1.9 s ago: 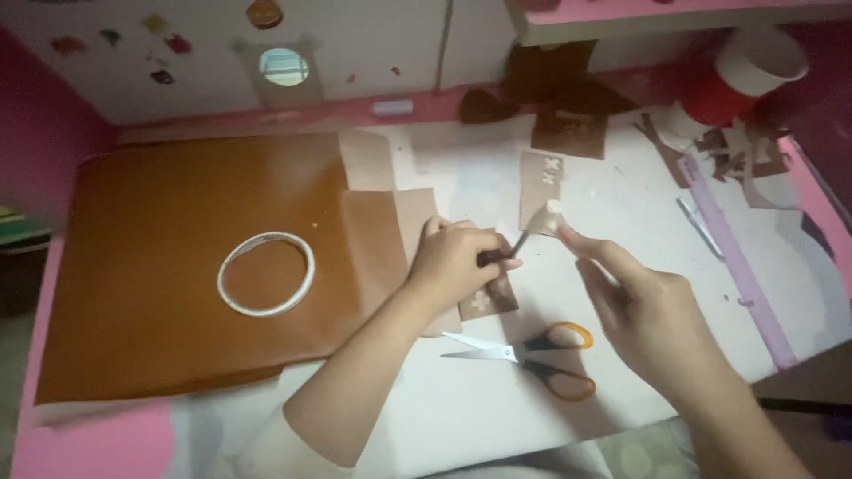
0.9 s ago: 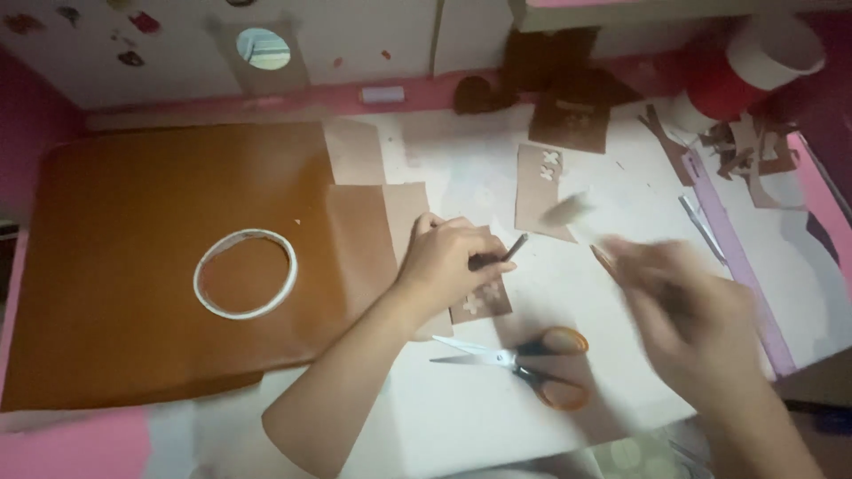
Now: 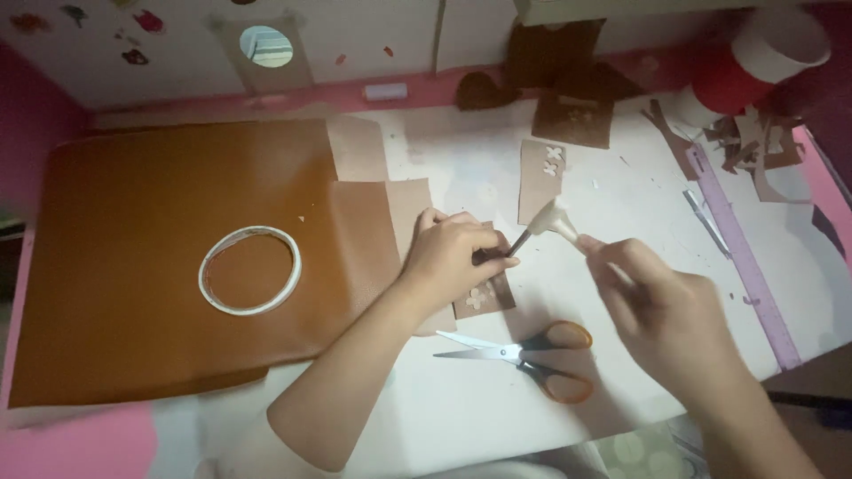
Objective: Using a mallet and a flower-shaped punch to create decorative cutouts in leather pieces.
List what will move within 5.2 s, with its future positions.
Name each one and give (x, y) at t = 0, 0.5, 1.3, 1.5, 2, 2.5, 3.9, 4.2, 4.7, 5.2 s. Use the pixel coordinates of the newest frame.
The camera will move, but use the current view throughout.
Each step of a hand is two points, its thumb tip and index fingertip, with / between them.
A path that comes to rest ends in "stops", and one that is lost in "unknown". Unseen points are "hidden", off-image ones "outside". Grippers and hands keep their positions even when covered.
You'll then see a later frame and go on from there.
small white mallet: (566, 232) (528, 267) (566, 232) (564, 230) (579, 189) (620, 223) (605, 187) (605, 185) (610, 193) (598, 188)
metal flower punch: (515, 247) (511, 243) (515, 249) (513, 248) (521, 248) (545, 259) (536, 240) (537, 238) (547, 240) (537, 242)
small brown leather piece with flowers: (483, 289) (483, 289) (483, 289) (483, 289) (483, 289) (483, 289) (481, 269) (482, 268) (480, 267) (476, 253)
left hand: (516, 263)/(502, 265) (497, 263)/(500, 263) (515, 267)/(505, 265) (516, 267)/(500, 266) (505, 268)/(510, 257) (478, 215)/(484, 203) (475, 232)/(485, 210) (476, 231)/(485, 210) (474, 233)/(486, 213) (435, 140)/(458, 128)
right hand: (598, 273)/(607, 277) (562, 298)/(552, 294) (609, 277)/(597, 255) (596, 273)/(583, 260) (508, 250)/(559, 239) (539, 257)/(582, 253) (533, 227)/(571, 228) (534, 229)/(574, 228) (530, 243)/(574, 231) (529, 238)/(566, 226)

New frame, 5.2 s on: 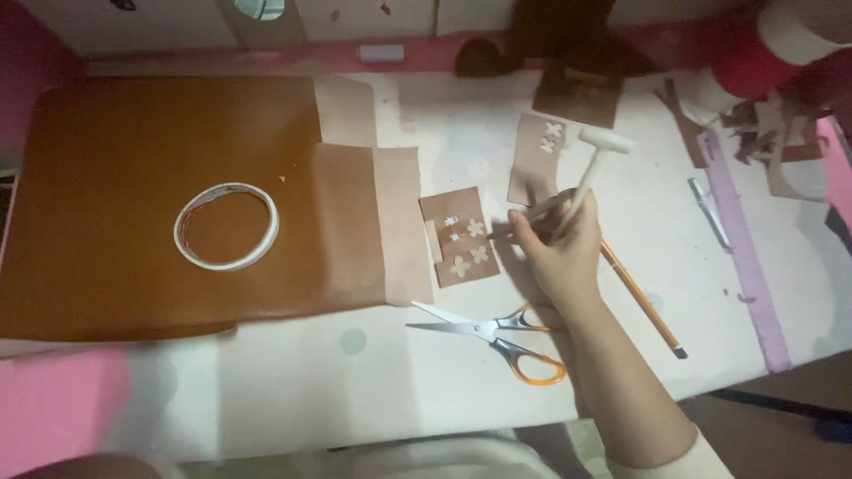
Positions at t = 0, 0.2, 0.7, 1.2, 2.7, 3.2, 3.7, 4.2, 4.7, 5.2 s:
small white mallet: (590, 170) (593, 163) (591, 162) (589, 170) (594, 167) (585, 175) (606, 163) (601, 171) (601, 174) (585, 189)
metal flower punch: (522, 224) (530, 217) (538, 207) (537, 210) (531, 213) (533, 217) (535, 214) (538, 217) (537, 219) (534, 226)
left hand: (384, 94)/(407, 82) (406, 115)/(433, 104) (333, 159)/(347, 154) (288, 109)/(305, 102) (409, 163)/(434, 173) (475, 256)/(468, 255) (473, 243)/(475, 244) (478, 246)/(471, 244) (475, 245)/(475, 242) (477, 256)/(479, 254)
right hand: (514, 219)/(553, 209) (513, 214)/(551, 204) (521, 210)/(556, 202) (514, 212)/(545, 207) (515, 215)/(557, 214) (508, 220)/(551, 209) (530, 208)/(567, 204) (519, 220)/(558, 214) (521, 222)/(558, 217) (513, 232)/(548, 221)

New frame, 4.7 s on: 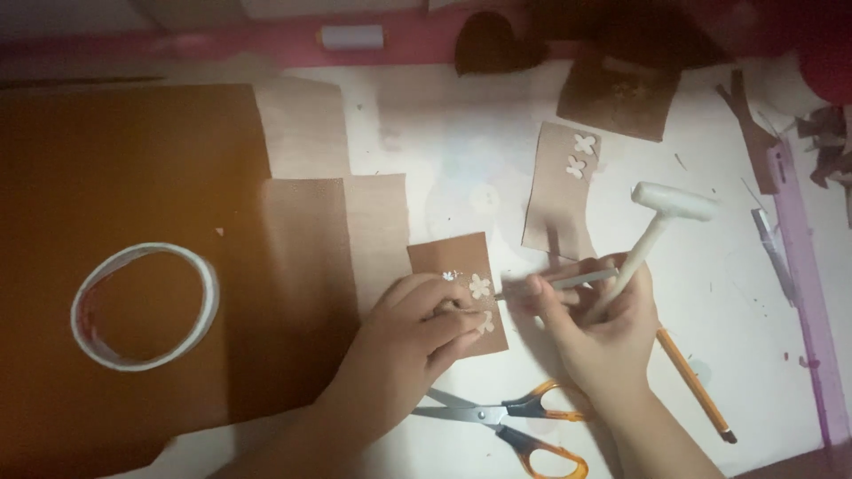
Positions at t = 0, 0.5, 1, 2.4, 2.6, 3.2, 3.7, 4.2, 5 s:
small white mallet: (652, 233) (629, 255) (631, 231) (625, 234) (616, 219) (626, 230) (581, 227) (583, 273) (564, 322)
metal flower punch: (559, 283) (555, 296) (557, 281) (553, 283) (553, 274) (550, 281) (520, 292) (498, 306) (498, 298)
left hand: (477, 330)/(478, 329) (480, 335)/(483, 329) (471, 340)/(473, 332) (464, 333)/(466, 332) (465, 334)/(466, 333) (466, 335)/(469, 330) (487, 326)/(504, 268) (498, 326)/(493, 317) (471, 313)/(516, 303)
right hand: (537, 286)/(587, 284) (527, 300)/(576, 293) (530, 283)/(574, 277) (522, 283)/(569, 275) (524, 278)/(567, 272) (523, 279)/(567, 280) (511, 289)/(551, 284) (579, 349)/(595, 338) (615, 419)/(582, 351)

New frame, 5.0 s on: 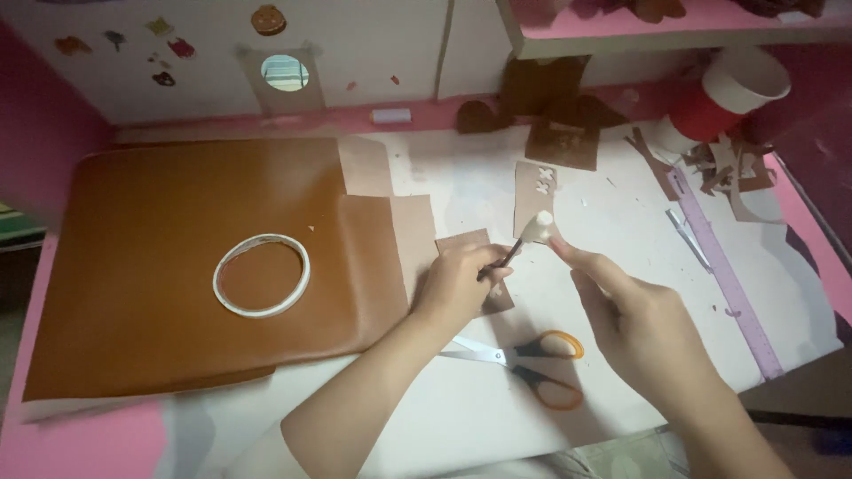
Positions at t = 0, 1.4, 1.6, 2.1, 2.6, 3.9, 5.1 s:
small white mallet: (545, 234) (595, 221) (579, 229) (569, 236) (549, 245) (560, 239) (537, 236)
left hand: (487, 270)/(516, 263) (511, 264)/(516, 261) (510, 265)/(513, 262) (510, 266)/(515, 264) (509, 265)/(518, 262) (510, 264)/(509, 270) (504, 269)/(516, 260)
right hand: (582, 288)/(557, 247) (625, 281)/(613, 244) (607, 288)/(590, 254) (600, 289)/(584, 251) (586, 297)/(565, 270) (597, 284)/(583, 270) (541, 266)/(551, 289)

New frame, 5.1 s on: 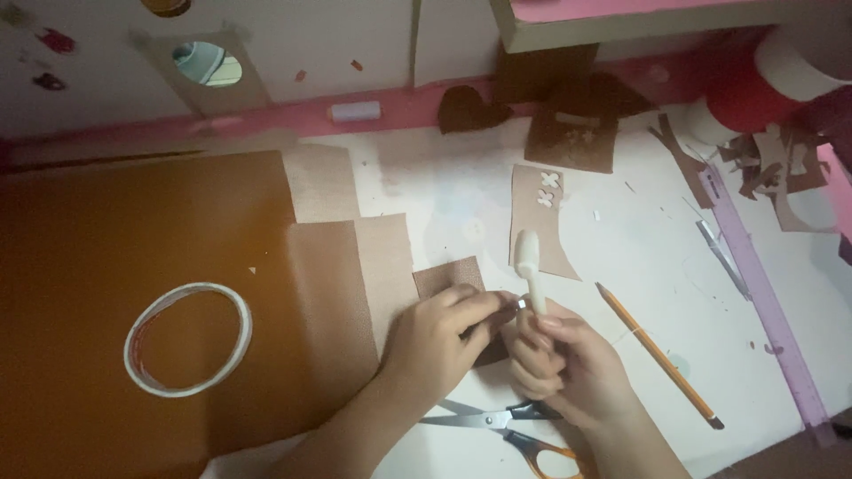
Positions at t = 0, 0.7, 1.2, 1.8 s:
small white mallet: (534, 279) (576, 305) (549, 306) (592, 295)
metal flower punch: (511, 307) (494, 315) stops
right hand: (538, 322)/(552, 350) (617, 386)/(595, 332) (592, 391)/(565, 333) (604, 354)/(617, 303)

